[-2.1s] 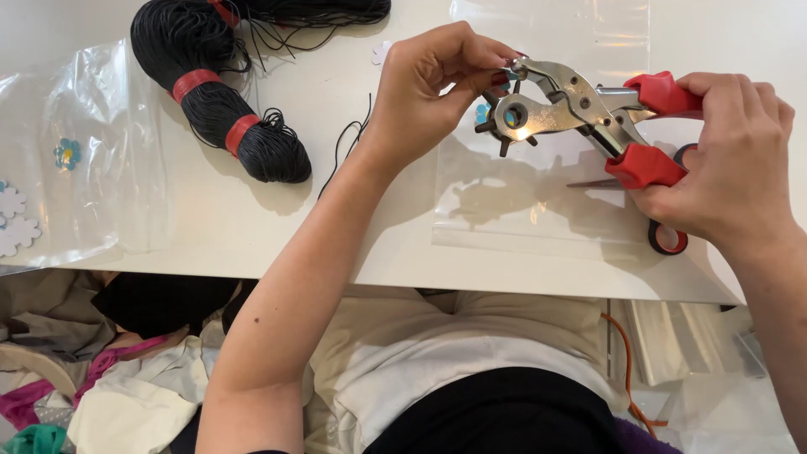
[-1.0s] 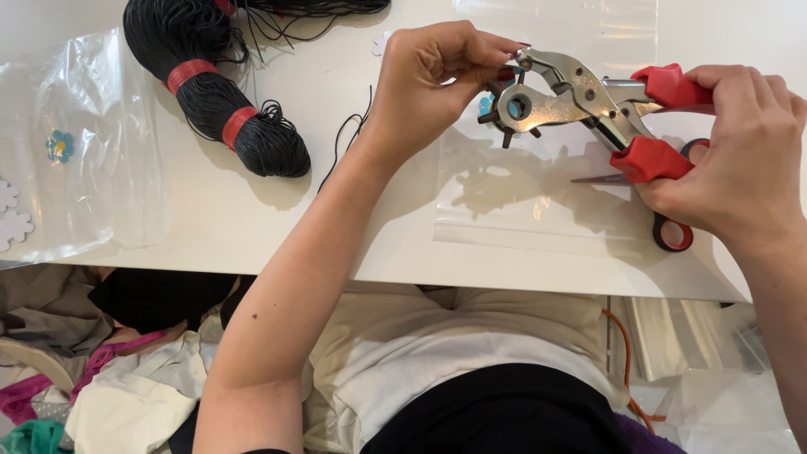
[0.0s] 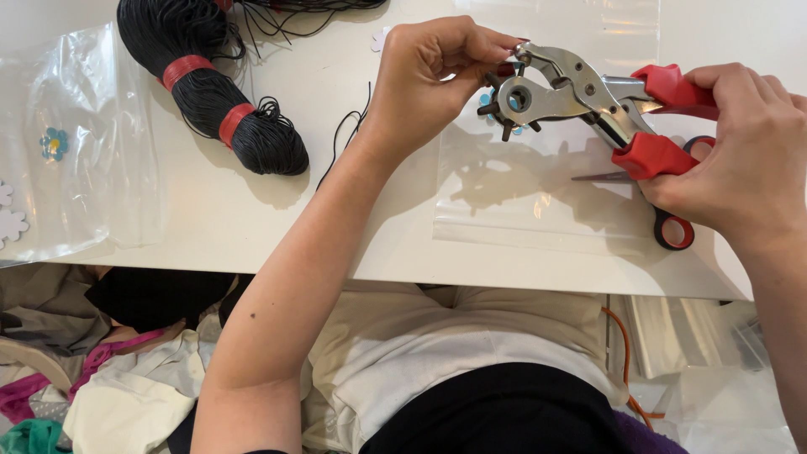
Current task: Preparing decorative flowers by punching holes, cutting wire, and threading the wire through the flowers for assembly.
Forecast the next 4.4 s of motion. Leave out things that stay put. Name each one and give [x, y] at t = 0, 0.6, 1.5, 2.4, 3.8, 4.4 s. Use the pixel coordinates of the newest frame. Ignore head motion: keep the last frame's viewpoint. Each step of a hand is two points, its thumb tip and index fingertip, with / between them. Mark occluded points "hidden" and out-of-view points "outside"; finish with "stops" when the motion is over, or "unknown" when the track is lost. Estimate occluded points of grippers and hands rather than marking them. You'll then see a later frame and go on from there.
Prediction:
red-handled rotary hole punch pliers: [608, 105] [604, 105] [606, 80] [606, 81] [724, 44] [741, 40]
left hand: [496, 70]/[502, 69] [489, 72]/[502, 70] [485, 52]/[493, 40] [485, 55]/[493, 53] [509, 57]/[514, 45] [509, 57]/[513, 47]
right hand: [634, 149]/[686, 92] [650, 157]/[677, 95] [637, 120]/[685, 65] [655, 120]/[692, 59] [725, 130]/[788, 41] [673, 229]/[685, 171]

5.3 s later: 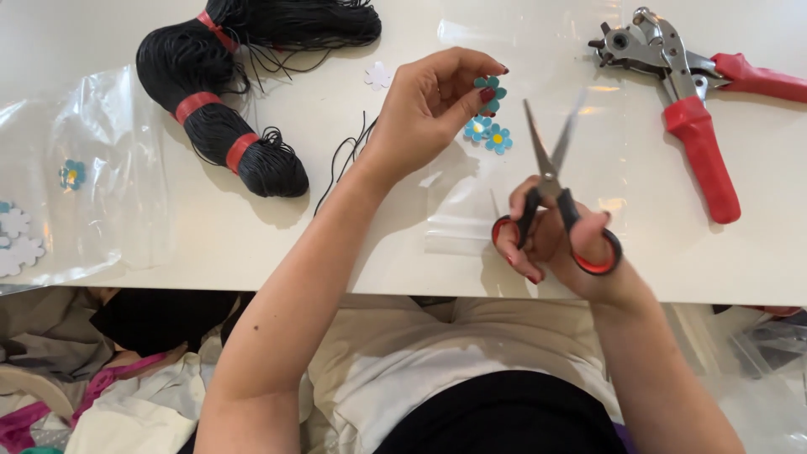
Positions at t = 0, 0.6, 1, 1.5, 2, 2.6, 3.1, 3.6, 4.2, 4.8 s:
black and red scissors: [550, 184] [542, 179] [543, 177] [595, 175] [638, 164] [656, 158] [653, 133] [678, 139] [660, 149] [697, 141]
blue flower with white back: [489, 92] [495, 98] [497, 100] [484, 89] [478, 90] [498, 106] [519, 128] [485, 129] stops
blue flower with white back: [377, 76] [377, 76] [377, 76] [377, 76] [377, 76] [377, 76] [377, 76] [377, 76] [377, 76] [413, 55]
left hand: [485, 94]/[501, 76] [490, 101]/[500, 93] [489, 103]/[501, 95] [473, 92]/[511, 63] [473, 92]/[491, 91] [493, 104]/[490, 104] [504, 110]/[500, 138] [483, 94]/[481, 79] [398, 88]/[365, 61] [415, 51]/[415, 37]
right hand: [605, 222]/[517, 221] [606, 205]/[516, 220] [607, 200]/[517, 217] [661, 210]/[558, 214] [712, 193]/[599, 204] [618, 204]/[603, 173] [557, 162]/[619, 125] [589, 166]/[639, 137] [589, 175]/[627, 150] [609, 171]/[656, 138]

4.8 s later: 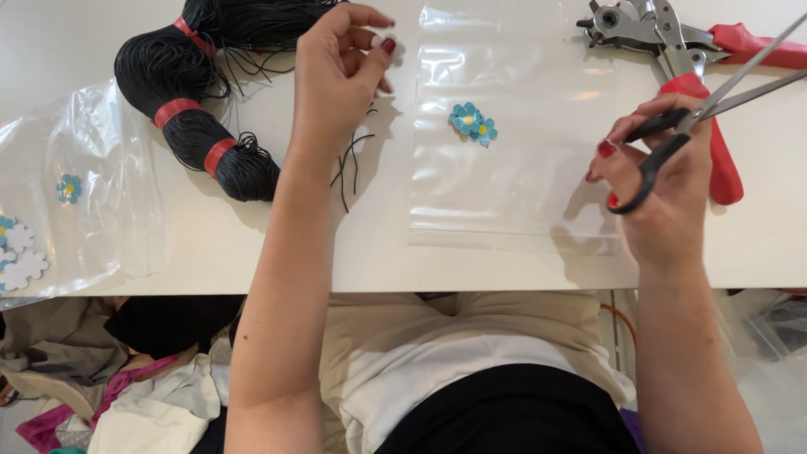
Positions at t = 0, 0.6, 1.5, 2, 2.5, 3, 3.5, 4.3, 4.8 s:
red-handled rotary hole punch pliers: [677, 49] [677, 49] [677, 49] [677, 49] [677, 49] [677, 49] [677, 49] [697, 48] [773, 31]
black and red scissors: [690, 120] [624, 133] [507, 162] [502, 163] [504, 164] [522, 171] [608, 186] stops
blue flower with white back: [390, 48] [426, 71] [452, 90] [453, 88] [453, 90] [455, 89] [454, 75] [438, 62] [437, 51]
left hand: [392, 44]/[390, 30] [422, 57]/[424, 59] [462, 90]/[458, 79] [461, 89]/[460, 80] [460, 89]/[461, 83] [461, 86]/[459, 79] [456, 82]/[459, 68] [439, 64]/[442, 36] [438, 54]/[443, 43]
right hand: [599, 156]/[646, 119] [569, 176]/[570, 145] [543, 185]/[495, 212] [539, 187]/[495, 215] [541, 186]/[495, 213] [517, 206]/[507, 204] [652, 227]/[636, 156] [726, 140]/[779, 37] [777, 76]/[792, 91]

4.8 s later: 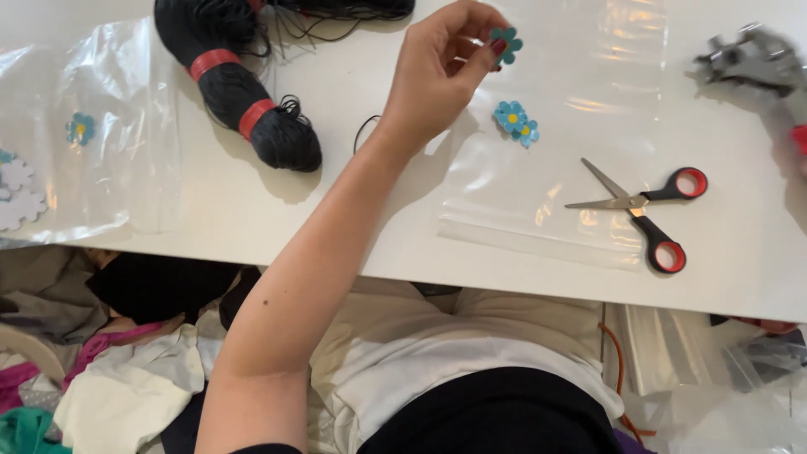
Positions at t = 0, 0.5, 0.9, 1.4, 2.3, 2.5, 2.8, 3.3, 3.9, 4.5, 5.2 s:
red-handled rotary hole punch pliers: [788, 82] [722, 37] [632, 79] [630, 87] [620, 89] [618, 88] [616, 88] [613, 90] [612, 91] [610, 96] [607, 97]
blue flower with white back: [506, 44] [480, 12] [515, 38] [523, 53] [522, 56] [522, 55] [521, 55] [519, 55] [517, 54] [520, 60] [519, 62]
left hand: [497, 49]/[506, 38] [475, 10]/[473, 10] [506, 37]/[509, 32] [509, 53]/[506, 53] [506, 54]/[514, 51] [504, 56]/[514, 51] [504, 55]/[512, 50] [507, 53]/[512, 55] [506, 51]/[516, 46] [501, 58]/[514, 57] [501, 57]/[511, 55]
right hand: [782, 125]/[794, 141] [700, 117]/[757, 28] [632, 129]/[684, 62] [627, 130]/[682, 68] [627, 137]/[670, 76] [632, 140]/[672, 79] [639, 144]/[671, 79] [634, 140]/[669, 91] [634, 141]/[662, 93] [632, 136]/[655, 102] [630, 134]/[662, 104]

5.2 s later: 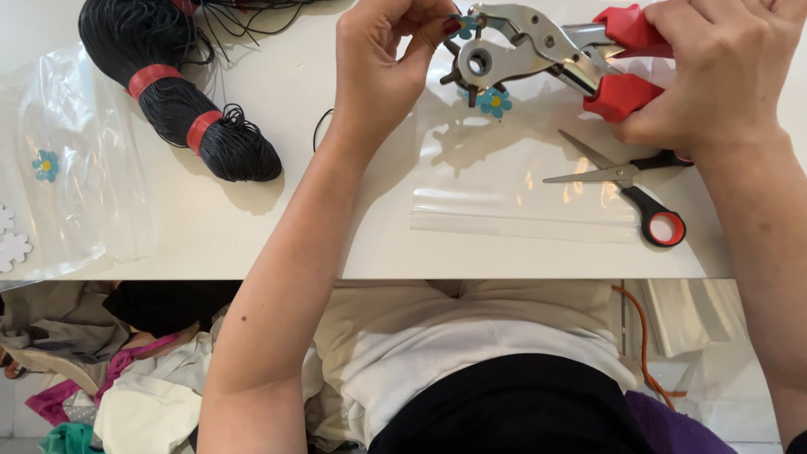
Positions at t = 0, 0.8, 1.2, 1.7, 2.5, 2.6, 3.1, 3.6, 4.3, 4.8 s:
red-handled rotary hole punch pliers: [570, 52] [594, 19] [731, 3] [730, 3] [621, 24] [607, 40] [590, 58] [593, 53] [587, 56] [586, 55]
blue flower with white back: [467, 25] [456, 9] [465, 20] [475, 37] [465, 22] [462, 24] [478, 26] [480, 25] [482, 30] [482, 31]
left hand: [446, 22]/[454, 20] [446, 4]/outside [459, 17]/[451, 23] [466, 34]/[475, 13] [462, 22]/[463, 8] [463, 22]/[463, 7] [471, 28]/[471, 12] [470, 30]/[471, 11] [471, 34]/[473, 24] [468, 32]/[473, 24]
right hand: [621, 83]/[654, 43] [634, 68]/[681, 9] [728, 52]/[776, 55] [730, 78]/[721, 73] [651, 76]/[700, 8] [644, 83]/[680, 15] [619, 94]/[654, 22] [622, 90]/[646, 28] [619, 94]/[634, 22] [608, 87]/[643, 27]

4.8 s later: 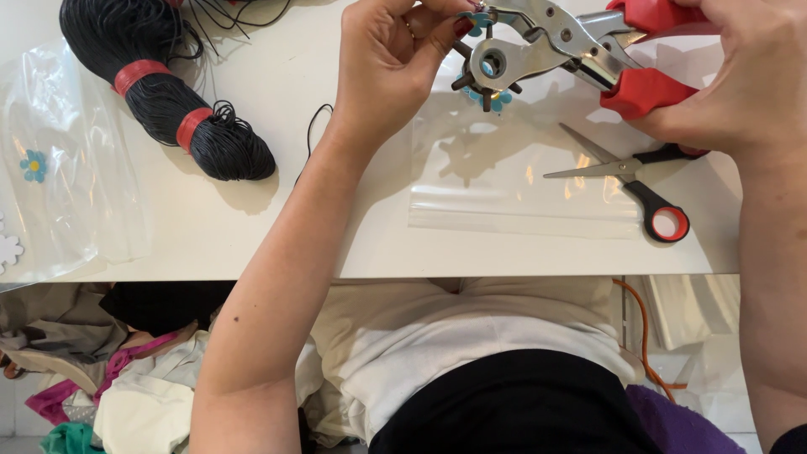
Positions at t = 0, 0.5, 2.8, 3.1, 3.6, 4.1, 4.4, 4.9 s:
red-handled rotary hole punch pliers: [586, 45] [586, 46] outside outside [678, 3] [684, 13] stops
black and red scissors: [624, 168] [624, 168] [624, 168] [624, 168] [624, 168] [624, 168] [624, 168] [606, 189]
blue flower with white back: [478, 21] [476, 22] outside [456, 10] [463, 23] [478, 75] stops
left hand: [464, 23]/[468, 14] [463, 23]/[468, 11] outside [452, 9]/[446, 7] [460, 26]/[461, 19] [475, 78]/[487, 81] [487, 85]/[491, 89] [484, 79]/[495, 85]
right hand: [609, 78]/[645, 15] [622, 86]/[647, 21] [727, 64]/[748, 38] unknown

